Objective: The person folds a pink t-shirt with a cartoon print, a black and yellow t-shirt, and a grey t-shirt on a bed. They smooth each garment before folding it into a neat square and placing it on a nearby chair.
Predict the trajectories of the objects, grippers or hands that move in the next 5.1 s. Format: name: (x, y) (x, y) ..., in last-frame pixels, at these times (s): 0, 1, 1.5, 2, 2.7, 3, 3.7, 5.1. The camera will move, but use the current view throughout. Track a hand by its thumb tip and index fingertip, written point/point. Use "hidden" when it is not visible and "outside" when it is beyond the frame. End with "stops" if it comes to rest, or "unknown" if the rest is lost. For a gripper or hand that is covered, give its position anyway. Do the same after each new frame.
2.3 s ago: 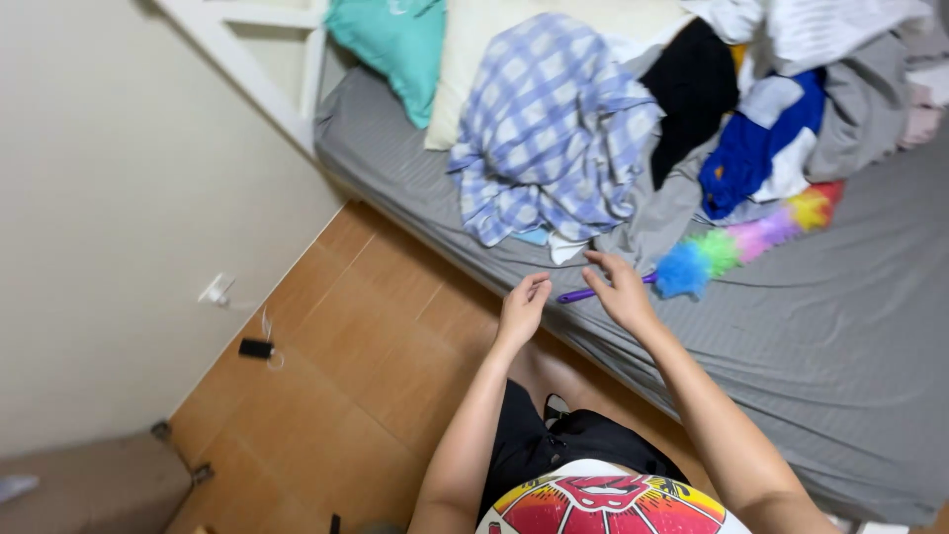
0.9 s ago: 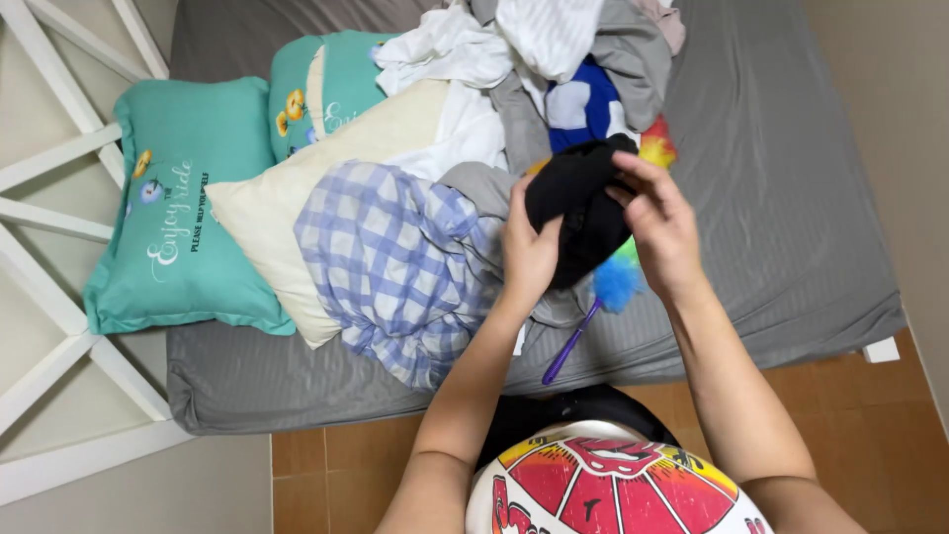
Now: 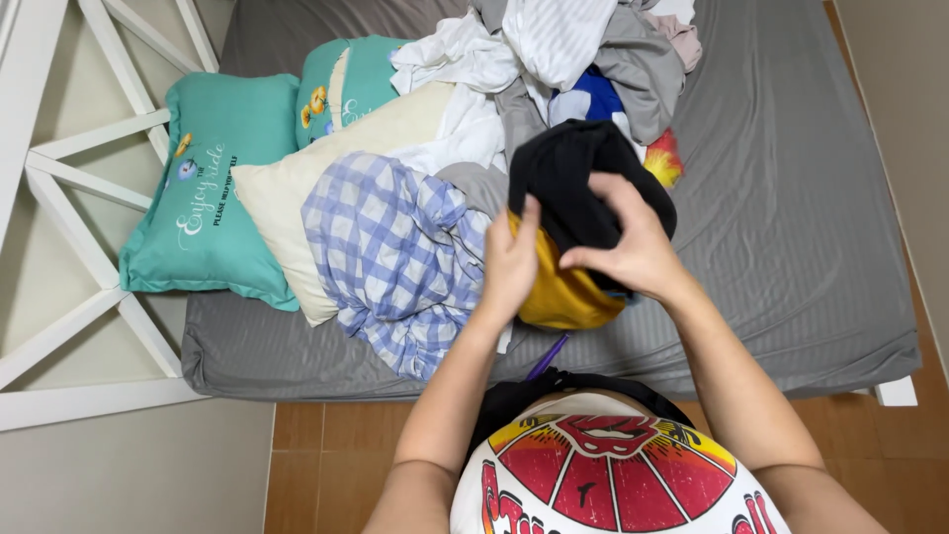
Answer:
black and yellow t-shirt: (581, 223) (559, 242) (600, 239) (555, 241) (567, 235) (599, 252) (637, 215) (617, 234)
left hand: (537, 206)/(540, 206) (529, 169)/(559, 171) (591, 217)/(581, 179) (529, 183)/(547, 163) (533, 195)/(530, 161) (599, 251)/(589, 181) (612, 253)/(594, 229) (575, 201)/(579, 207)
right hand: (569, 250)/(585, 178) (604, 206)/(601, 200) (635, 178)/(627, 181) (580, 246)/(593, 201) (635, 226)/(639, 201) (641, 210)/(623, 189) (685, 194)/(661, 170) (655, 189)/(674, 176)

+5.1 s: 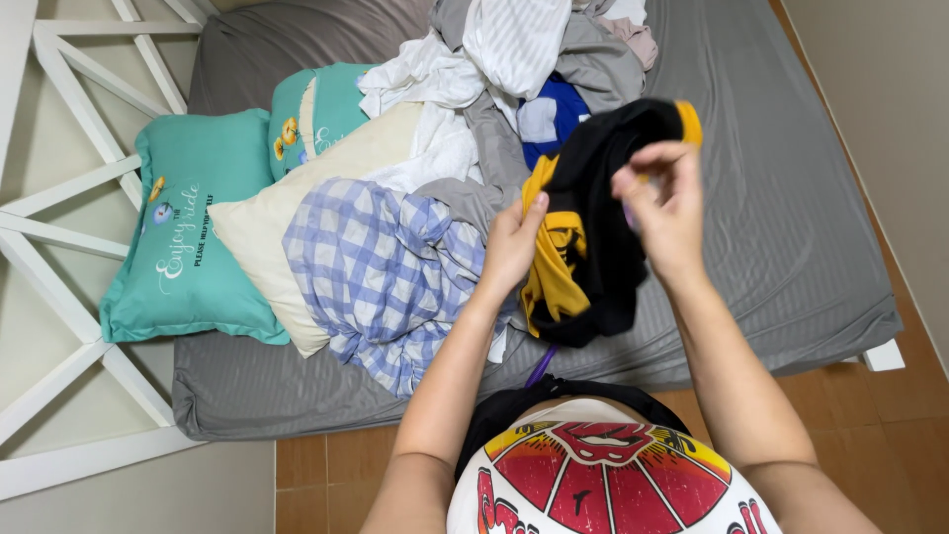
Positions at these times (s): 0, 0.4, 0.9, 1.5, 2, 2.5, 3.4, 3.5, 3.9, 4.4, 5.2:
black and yellow t-shirt: (593, 230) (512, 250) (537, 230) (550, 245) (589, 235) (572, 251) (661, 253) (665, 252) (736, 223) (725, 207) (661, 235)
left hand: (546, 202)/(551, 207) (504, 182)/(529, 179) (514, 189)/(517, 167) (481, 186)/(455, 173) (562, 207)/(561, 196) (538, 188)/(527, 188) (698, 172)/(705, 195) (689, 173)/(696, 188) (701, 252)/(683, 227) (706, 159)/(688, 181) (610, 277)/(592, 272)
right hand: (618, 181)/(635, 167) (645, 178)/(644, 185) (594, 188)/(577, 195) (619, 169)/(604, 181) (596, 235)/(620, 141) (623, 214)/(620, 197) (646, 273)/(657, 264) (676, 261)/(679, 251) (774, 180)/(776, 156) (791, 220)/(792, 220) (737, 268)/(743, 268)

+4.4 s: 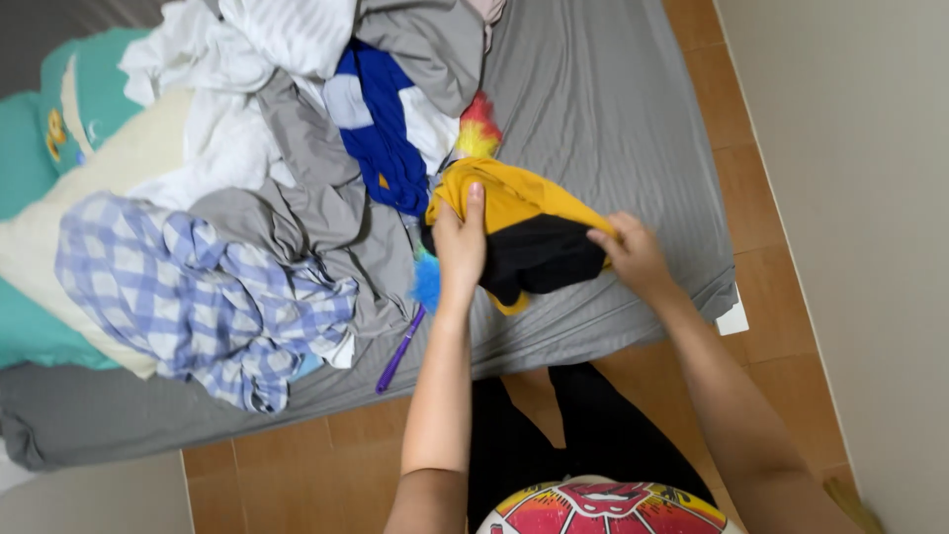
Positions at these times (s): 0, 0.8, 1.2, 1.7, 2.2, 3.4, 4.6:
black and yellow t-shirt: (519, 230) (521, 224) (531, 217) (590, 299) (526, 289) (610, 143) (567, 247)
left hand: (478, 186)/(476, 203) (465, 275)/(446, 271) (495, 219)/(490, 224) (585, 284)/(542, 231) (520, 337)/(465, 241) (272, 141)/(228, 80) (495, 391)/(501, 373)
right hand: (593, 237)/(599, 234) (598, 254)/(605, 253) (595, 238)/(603, 242) (576, 272)/(570, 272) (595, 248)/(591, 249) unknown

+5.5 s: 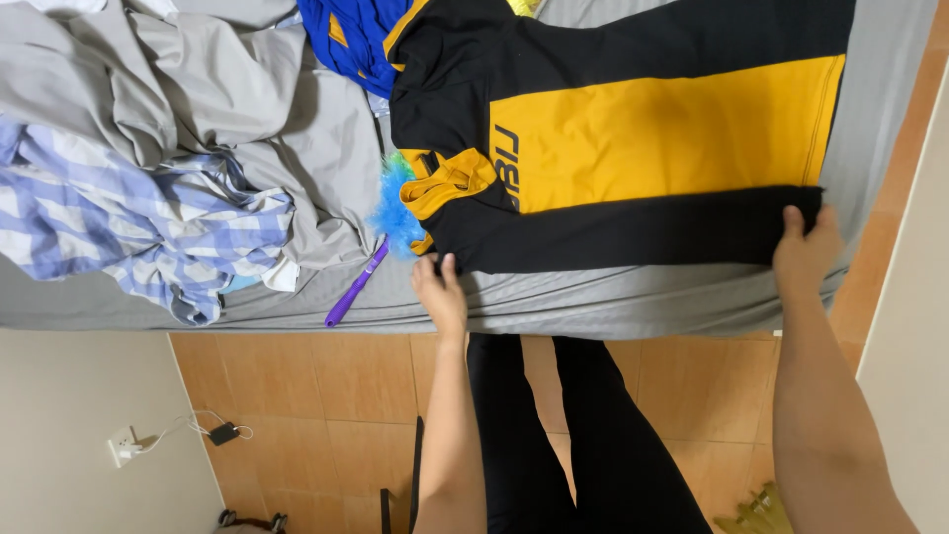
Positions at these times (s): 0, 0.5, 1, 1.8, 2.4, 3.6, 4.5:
black and yellow t-shirt: (615, 148) (615, 155) (597, 167) (591, 174) (599, 176) (604, 174) (593, 172)
left hand: (449, 256)/(438, 258) (470, 263)/(441, 246) (449, 252)/(428, 249) (392, 271)/(388, 264) (449, 215)/(440, 215) (446, 223)/(426, 225) (438, 200)/(439, 188)
right hand: (791, 212)/(805, 219) (564, 209)/(579, 189) (513, 190)/(521, 192) (501, 279)/(502, 274) (503, 165)/(517, 156) (537, 256)/(532, 244) (523, 204)/(530, 190)

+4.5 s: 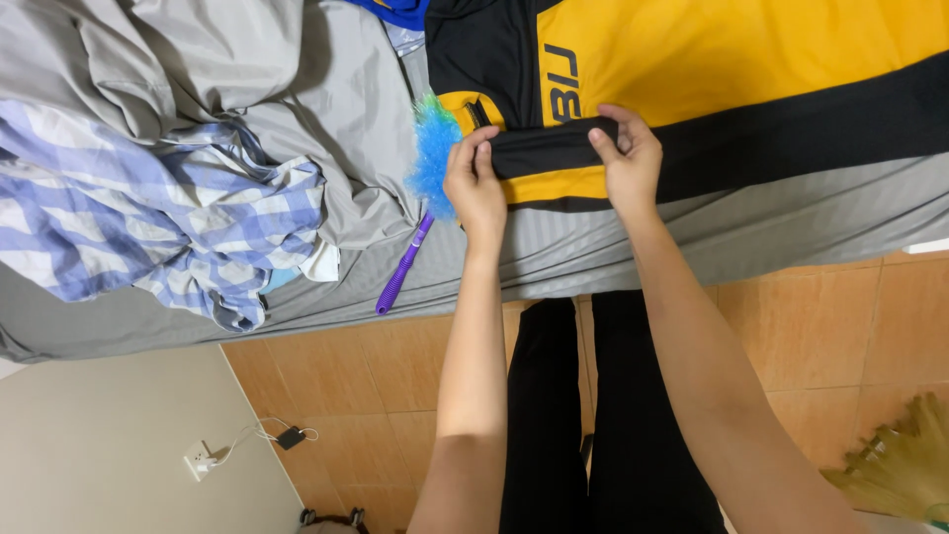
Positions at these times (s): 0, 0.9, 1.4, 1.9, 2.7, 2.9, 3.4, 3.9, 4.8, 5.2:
black and yellow t-shirt: (675, 77) (692, 85) (701, 57) (700, 36) (700, 36) (700, 36) (700, 46) (696, 88) (687, 88) (686, 89)
left hand: (489, 144)/(488, 130) (502, 181)/(482, 197) (596, 171)/(571, 161) (702, 96)/(672, 72) outside outside outside (589, 80)/(574, 68) (428, 188)/(440, 178) (444, 179)/(407, 188)
right hand: (589, 135)/(596, 115) (637, 179)/(645, 154) (844, 109)/(845, 80) (907, 71)/(943, 32) outside outside outside (893, 37)/(871, 23) (542, 165)/(538, 157) (543, 154)/(538, 151)

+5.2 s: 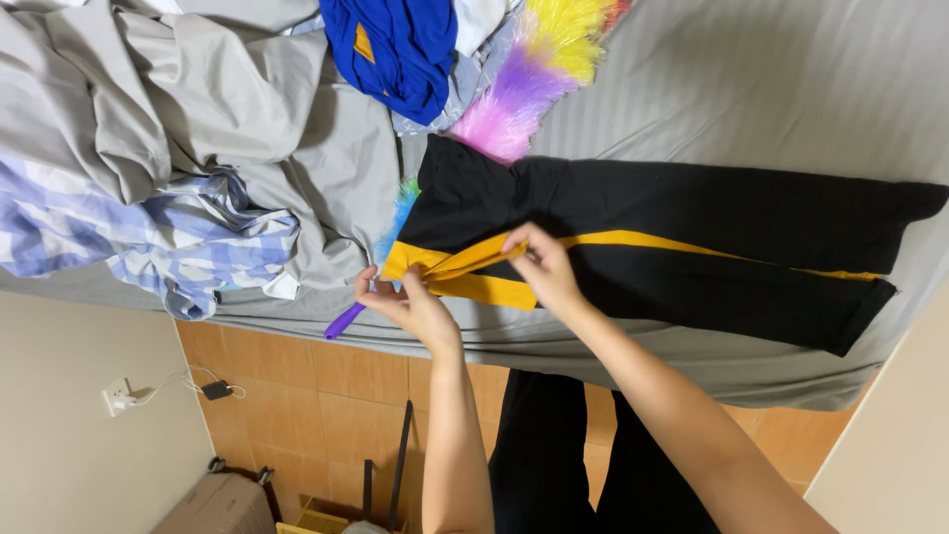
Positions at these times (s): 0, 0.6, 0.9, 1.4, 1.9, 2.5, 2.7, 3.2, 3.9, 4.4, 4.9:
black and yellow t-shirt: (645, 245) (646, 243) (647, 251) (647, 251) (662, 257) (681, 275) (630, 260) (587, 226) (591, 242) (678, 252) (703, 194)
left hand: (412, 263)/(376, 262) (444, 182)/(419, 170) (533, 198)/(504, 164) (739, 294)/(723, 240) (829, 339)/(860, 303) (742, 331)/(715, 307) (566, 318)/(536, 307) (493, 291)/(484, 290) (539, 216)/(507, 191) (576, 227)/(607, 183) (604, 259)/(592, 233)
right hand: (510, 258)/(506, 255) (532, 200)/(546, 166) (595, 196)/(608, 163) (818, 213)/(828, 177) (899, 232)/(926, 219) (820, 200)/(828, 173) (618, 204)/(616, 167) (550, 269)/(544, 225) (651, 215)/(710, 186) (659, 339)/(655, 321) (663, 310)/(677, 282)

